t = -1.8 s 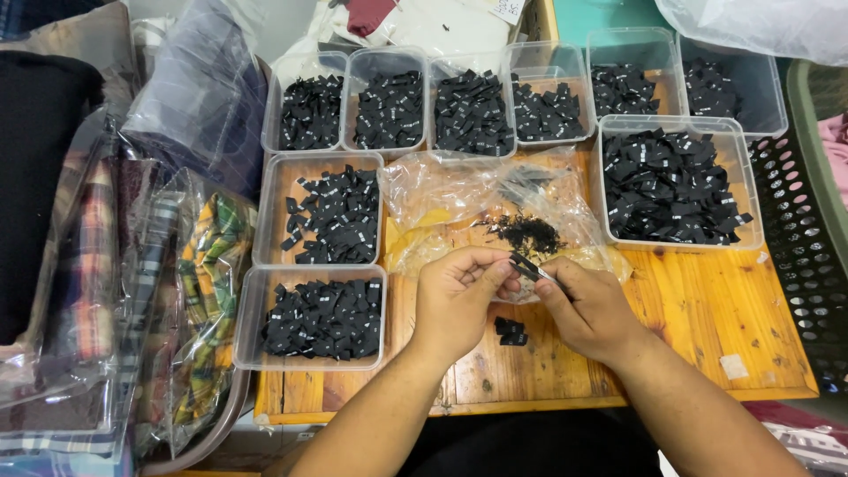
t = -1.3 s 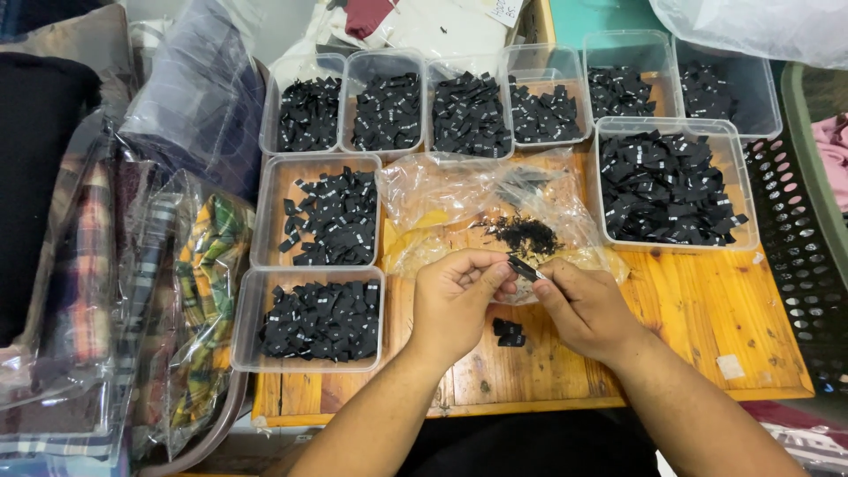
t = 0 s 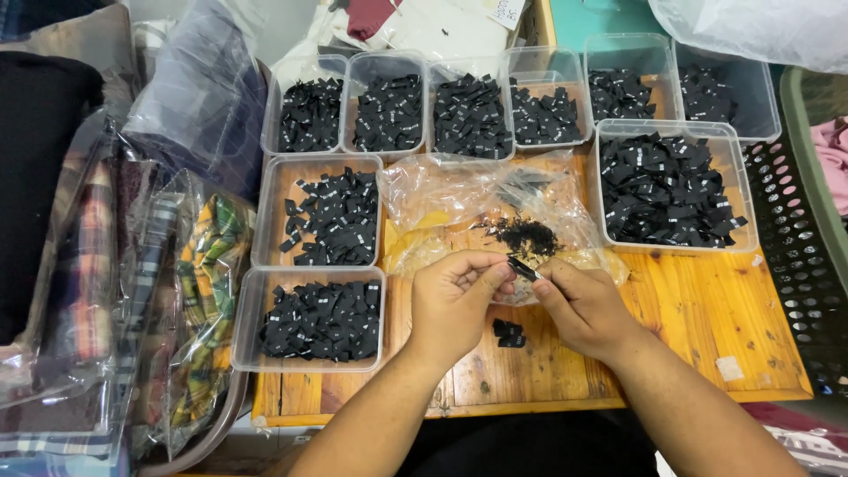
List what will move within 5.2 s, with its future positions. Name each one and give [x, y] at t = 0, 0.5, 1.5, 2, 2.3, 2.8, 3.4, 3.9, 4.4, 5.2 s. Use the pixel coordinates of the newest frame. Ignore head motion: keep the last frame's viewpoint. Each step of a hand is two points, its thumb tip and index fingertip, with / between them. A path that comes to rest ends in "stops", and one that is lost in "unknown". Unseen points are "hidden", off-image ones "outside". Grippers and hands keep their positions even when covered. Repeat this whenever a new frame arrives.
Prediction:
black metal thread snips: [533, 274] [531, 275] [530, 274] [530, 274] [530, 275] [531, 274] [559, 265] [570, 256] [582, 262] [584, 261]
small black fabric label: [511, 264] [510, 264] [509, 264] [508, 264] [508, 264] [508, 263] [508, 261] [504, 258] [463, 244] hidden
left hand: [506, 265]/[507, 258] [506, 264]/[507, 259] [504, 265]/[506, 261] [505, 268]/[507, 263] [506, 269]/[509, 265] [505, 267]/[508, 265] [499, 257]/[512, 253] [512, 273]/[513, 259] [444, 253]/[456, 231] [296, 144]/[308, 139]
right hand: [540, 279]/[532, 294] [536, 277]/[529, 298] [534, 278]/[528, 294] [534, 279]/[527, 293] [534, 279]/[530, 294] [533, 278]/[529, 291] [572, 257]/[552, 285] [597, 257]/[565, 278] [601, 273]/[574, 286] [594, 284]/[573, 290]

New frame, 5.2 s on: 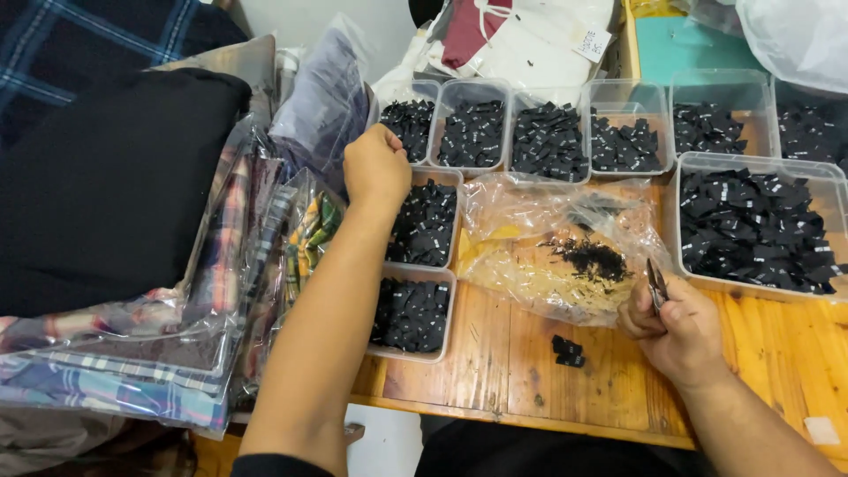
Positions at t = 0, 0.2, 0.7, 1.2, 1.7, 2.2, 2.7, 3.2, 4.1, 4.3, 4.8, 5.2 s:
black metal thread snips: [657, 288] [665, 290] [660, 295] [650, 303] [650, 302] [637, 305] [637, 306] [624, 298] [625, 306] [627, 301] stops
left hand: [391, 155]/[401, 151] [395, 157]/[404, 145] [549, 355]/[568, 343] [568, 365]/[578, 345] [566, 352]/[571, 348] [576, 310]/[578, 298] [594, 313]/[597, 299] [569, 293]/[577, 291] [573, 290]/[569, 280] [575, 291]/[570, 281] [578, 300]/[585, 286] [572, 298]/[570, 289]
right hand: [667, 310]/[643, 316] [670, 309]/[646, 313] [659, 309]/[635, 310] [648, 318]/[635, 320] [649, 316]/[635, 321] [609, 311]/[605, 311] [605, 309]/[601, 312] [622, 306]/[597, 310] [588, 311]/[590, 300] [592, 306]/[592, 297] [591, 303]/[593, 299] [597, 296]/[592, 292]

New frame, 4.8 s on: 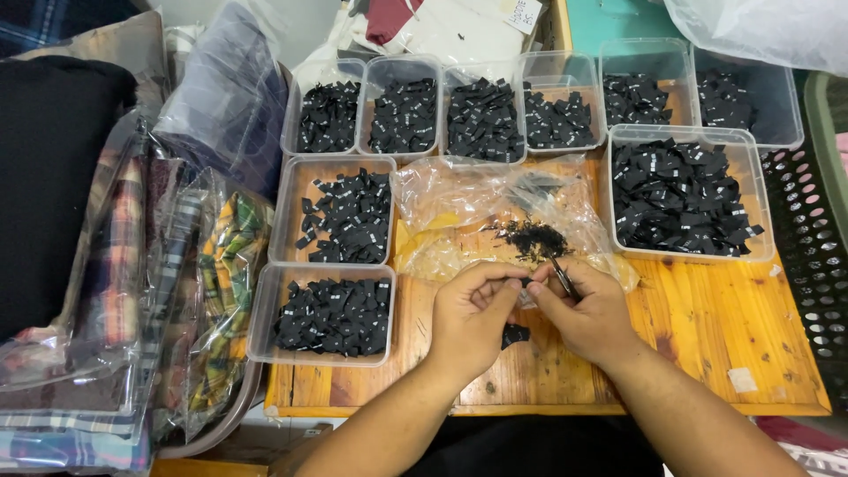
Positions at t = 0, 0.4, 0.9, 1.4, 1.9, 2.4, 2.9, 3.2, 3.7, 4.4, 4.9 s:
black metal thread snips: [564, 281] [567, 276] [563, 279] [532, 275] [525, 281] [524, 280] [522, 279] [524, 278] [539, 269] [554, 267] [545, 268]
small black fabric label: [526, 281] [520, 277] [526, 277] [504, 268] [508, 271] [508, 271] [508, 271] [508, 270] [505, 269] [511, 277] [458, 140]
left hand: [520, 285]/[525, 270] [513, 283]/[511, 274] [521, 282]/[525, 272] [499, 272]/[505, 268] [504, 276]/[511, 273] [504, 277]/[511, 275] [504, 276]/[510, 277] [502, 276]/[509, 274] [493, 273]/[508, 263] [504, 290]/[516, 271] [461, 152]/[462, 130]
right hand: [534, 284]/[536, 280] [538, 278]/[534, 274] [535, 284]/[532, 279] [542, 284]/[527, 295] [535, 290]/[527, 301] [536, 288]/[529, 302] [534, 288]/[530, 304] [540, 281]/[533, 303] [553, 276]/[540, 302] [571, 272]/[549, 296] [559, 278]/[545, 301]

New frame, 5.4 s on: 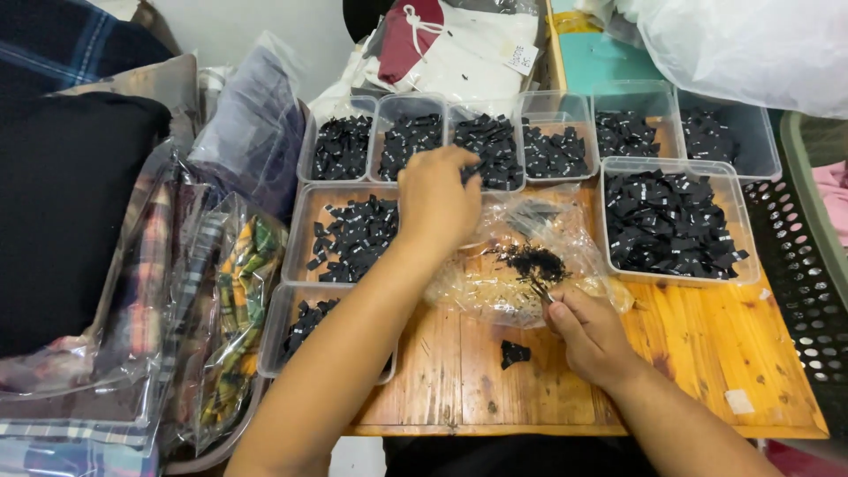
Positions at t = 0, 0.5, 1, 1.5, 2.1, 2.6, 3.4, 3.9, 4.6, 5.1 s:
black metal thread snips: [542, 290] [552, 294] [548, 294] [547, 293] [538, 295] [530, 300] [529, 301] [527, 299] [526, 297] [545, 280]
left hand: [480, 192]/[482, 174] [522, 360]/[528, 338] [511, 359]/[523, 335] [507, 350]/[512, 341] [507, 307]/[510, 292] [508, 290]/[511, 284] [514, 295]/[517, 288] [509, 291]/[512, 287] [509, 290]/[513, 285] [505, 291]/[509, 280]
right hand: [556, 302]/[542, 322] [564, 302]/[552, 325] [562, 303]/[553, 326] [560, 299]/[542, 318] [547, 302]/[535, 317] [540, 306]/[532, 321] [539, 307]/[531, 320] [536, 306]/[533, 322] [534, 303]/[532, 321] [559, 289]/[543, 316]

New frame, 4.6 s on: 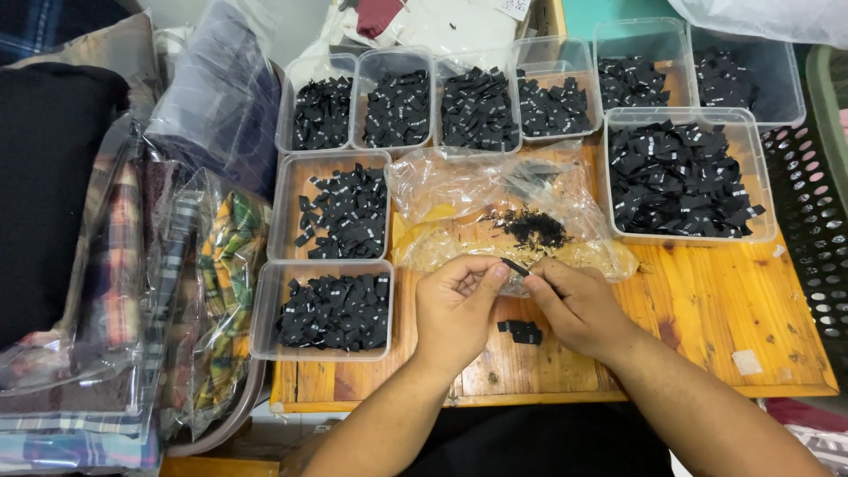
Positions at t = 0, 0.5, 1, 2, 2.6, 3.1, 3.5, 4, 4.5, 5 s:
black metal thread snips: [522, 270] [542, 251] [542, 253] [528, 263] [521, 269] [521, 269] [521, 270] [521, 270] [547, 253] [564, 266]
left hand: [503, 265]/[507, 260] [500, 266]/[503, 254] [499, 268]/[504, 253] [496, 265]/[491, 246] [498, 269]/[488, 246] [500, 268]/[487, 248] [500, 267]/[488, 247] [499, 267]/[488, 247] [479, 266]/[491, 244] [492, 276]/[494, 243]
right hand: [531, 277]/[529, 296] [557, 261]/[541, 290] [557, 262]/[540, 288] [539, 270]/[531, 288] [530, 279]/[524, 290] [531, 279]/[526, 292] [529, 278]/[526, 293] [529, 276]/[526, 292] [561, 257]/[544, 283] [537, 270]/[537, 267]

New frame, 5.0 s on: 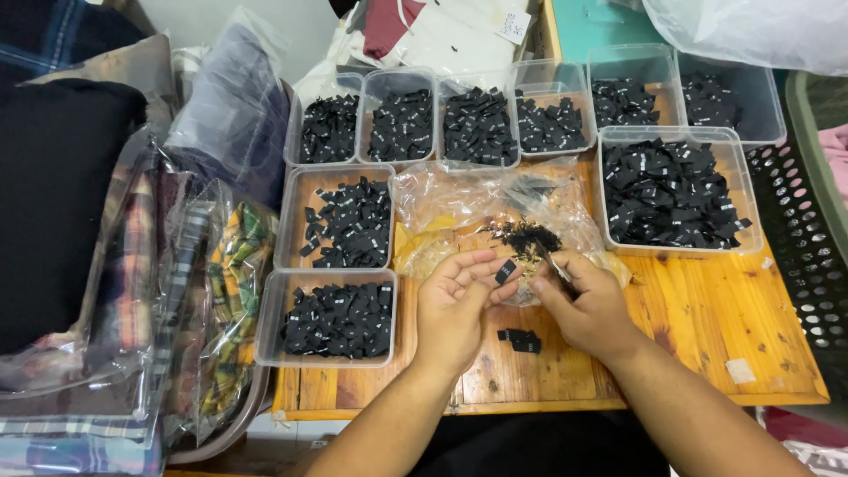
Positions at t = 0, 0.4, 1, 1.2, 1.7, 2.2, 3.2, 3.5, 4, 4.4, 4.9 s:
black metal thread snips: [562, 274] [559, 276] [556, 272] [556, 271] [568, 273] [576, 279] [572, 293] [574, 286] [571, 283] [568, 284] [560, 285]
small black fabric label: [505, 272] [510, 270] [516, 274] [520, 274] [530, 273] [518, 263] hidden hidden hidden hidden hidden
small black fabric label: [502, 335] [502, 335] [502, 335] [502, 335] [502, 335] [502, 335] [502, 335] hidden hidden hidden [509, 286]
left hand: [493, 284]/[495, 252] [503, 287]/[500, 256] [511, 292]/[509, 256] [514, 291]/[510, 259] [532, 288]/[524, 272] [504, 258]/[507, 255] [486, 194]/[482, 167] [518, 339]/[526, 313] [509, 341]/[511, 333] [504, 332]/[508, 324] [501, 297]/[509, 283]
right hand: [536, 279]/[536, 275] [532, 279]/[533, 270] [532, 274]/[533, 266] [532, 274]/[534, 268] [540, 273]/[540, 271] [550, 279]/[553, 260] [552, 285]/[557, 260] [558, 283]/[563, 258] [556, 283]/[561, 262] [551, 286]/[552, 266] [535, 289]/[531, 282]

